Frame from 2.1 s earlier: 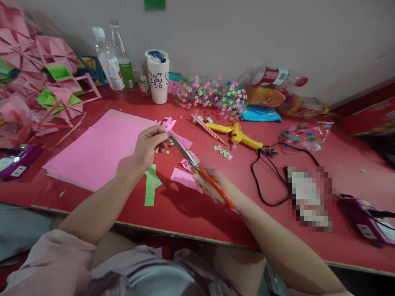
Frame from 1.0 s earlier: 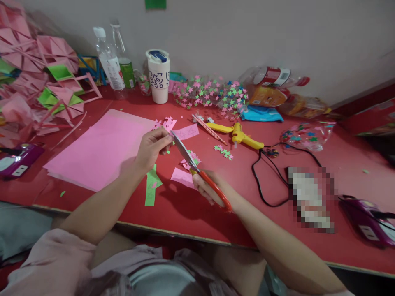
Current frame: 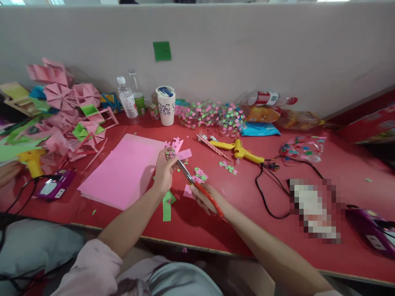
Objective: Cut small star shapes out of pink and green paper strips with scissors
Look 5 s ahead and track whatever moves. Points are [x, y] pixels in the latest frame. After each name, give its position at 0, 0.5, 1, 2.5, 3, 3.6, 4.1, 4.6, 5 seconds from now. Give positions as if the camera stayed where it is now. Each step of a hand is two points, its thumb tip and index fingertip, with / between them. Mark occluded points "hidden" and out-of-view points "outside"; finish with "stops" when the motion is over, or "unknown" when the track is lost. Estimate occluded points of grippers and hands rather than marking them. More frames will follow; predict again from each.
red-handled scissors: [194, 183] [197, 183] [211, 161] [232, 157] [229, 157] [218, 162] [208, 168] [202, 178] [206, 179]
pink paper strip with notched end: [185, 155] [185, 156] [194, 165] [212, 163] [209, 164] [200, 172] [186, 154] [183, 154] [181, 155]
left hand: [178, 154]/[173, 150] [181, 156]/[180, 154] [189, 161]/[187, 158] [188, 178]/[189, 180] [177, 159]/[178, 157] [201, 174]/[196, 176] [185, 158]/[184, 162] [182, 155]/[179, 161] [181, 154]/[178, 157]
right hand: [186, 184]/[197, 197] [190, 183]/[197, 198] [199, 169]/[209, 178] [217, 162]/[223, 165] [215, 163]/[222, 169] [206, 167]/[213, 174] [199, 176]/[206, 182] [193, 183]/[203, 187] [199, 185]/[210, 192]

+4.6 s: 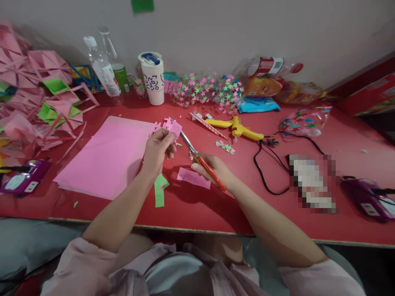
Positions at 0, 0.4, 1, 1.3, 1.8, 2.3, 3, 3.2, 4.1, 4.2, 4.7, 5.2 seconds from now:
red-handled scissors: [199, 158] [203, 159] [204, 164] stops
pink paper strip with notched end: [175, 131] [173, 133] [173, 135] [175, 138] [176, 138] [175, 138] [174, 138] [176, 139] [180, 142] [181, 142] [181, 142] [177, 139]
left hand: [174, 132]/[171, 140] [173, 131]/[169, 135] [176, 137]/[174, 140] [181, 138]/[178, 142] [181, 137]/[178, 143] [181, 136]/[177, 143] [179, 136]/[177, 143] [175, 135]/[177, 142] [180, 140]/[180, 152] [180, 140]/[180, 152] [182, 140]/[180, 153] [178, 137]/[175, 147]
right hand: [188, 163]/[199, 167] [195, 166]/[208, 172] [195, 175]/[210, 178] [196, 173]/[209, 179] [195, 175]/[208, 178] [197, 171]/[210, 179] [196, 170]/[209, 178] [197, 170]/[210, 177] [198, 172]/[202, 184] [196, 172]/[201, 184] [195, 172]/[203, 184] [196, 170]/[207, 181]

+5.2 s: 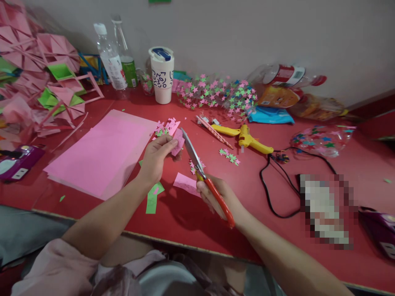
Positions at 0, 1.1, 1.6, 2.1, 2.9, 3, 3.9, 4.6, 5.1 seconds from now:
pink paper strip with notched end: [178, 142] [167, 130] [168, 131] [167, 131] [168, 131] [168, 131] [167, 132] [167, 138] [170, 140]
left hand: [178, 140]/[174, 151] [173, 134]/[172, 136] [173, 135]/[172, 137] [172, 135]/[170, 136] [172, 135]/[170, 137] [172, 135]/[170, 136] [172, 136]/[170, 139] [174, 138]/[172, 143] [177, 141]/[174, 146]

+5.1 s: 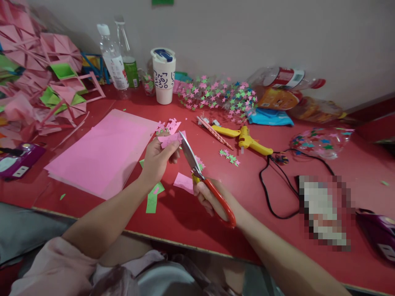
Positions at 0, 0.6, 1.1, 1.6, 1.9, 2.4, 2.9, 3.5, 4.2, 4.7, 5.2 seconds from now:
pink paper strip with notched end: [172, 140] [172, 140] [171, 139] [168, 134] [167, 129] [168, 129] [171, 126] [172, 127] stops
left hand: [178, 140]/[175, 146] [179, 141]/[176, 147] [178, 140]/[175, 146] [176, 135]/[175, 145] [171, 135]/[170, 141] [172, 136]/[172, 139] [174, 136]/[174, 141] [171, 137]/[169, 143] stops

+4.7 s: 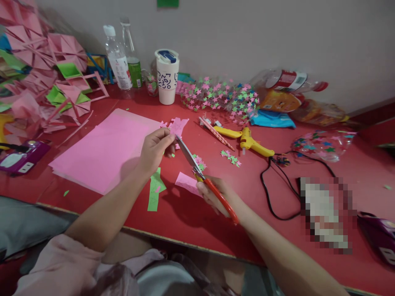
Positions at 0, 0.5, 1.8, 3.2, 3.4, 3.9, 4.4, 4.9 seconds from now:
left hand: [174, 135]/[172, 144] [174, 135]/[171, 144] [174, 135]/[172, 145] [179, 141]/[178, 150] stops
right hand: [192, 184]/[206, 193] [190, 184]/[206, 192] [191, 183]/[206, 191] [192, 179]/[199, 193] stops

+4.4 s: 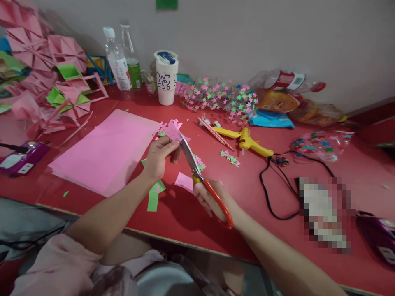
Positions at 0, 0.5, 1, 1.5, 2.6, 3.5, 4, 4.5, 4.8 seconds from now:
pink paper strip with notched end: [173, 132] [173, 131] [176, 128] [180, 127] [183, 134] [182, 135] [182, 135] [185, 132] [186, 131]
left hand: [178, 141]/[177, 150] [178, 140]/[177, 150] [173, 137]/[171, 144] [173, 134]/[172, 139] [174, 136]/[172, 141] [172, 137]/[171, 143] [172, 137]/[171, 143] [174, 138]/[172, 141] [177, 141]/[173, 145]
right hand: [189, 182]/[199, 195] [190, 182]/[201, 195] [192, 180]/[204, 194] [191, 181]/[203, 192] [190, 184]/[204, 191] [191, 183]/[205, 192] [191, 183]/[206, 192] [192, 183]/[203, 193] [194, 181]/[200, 194]

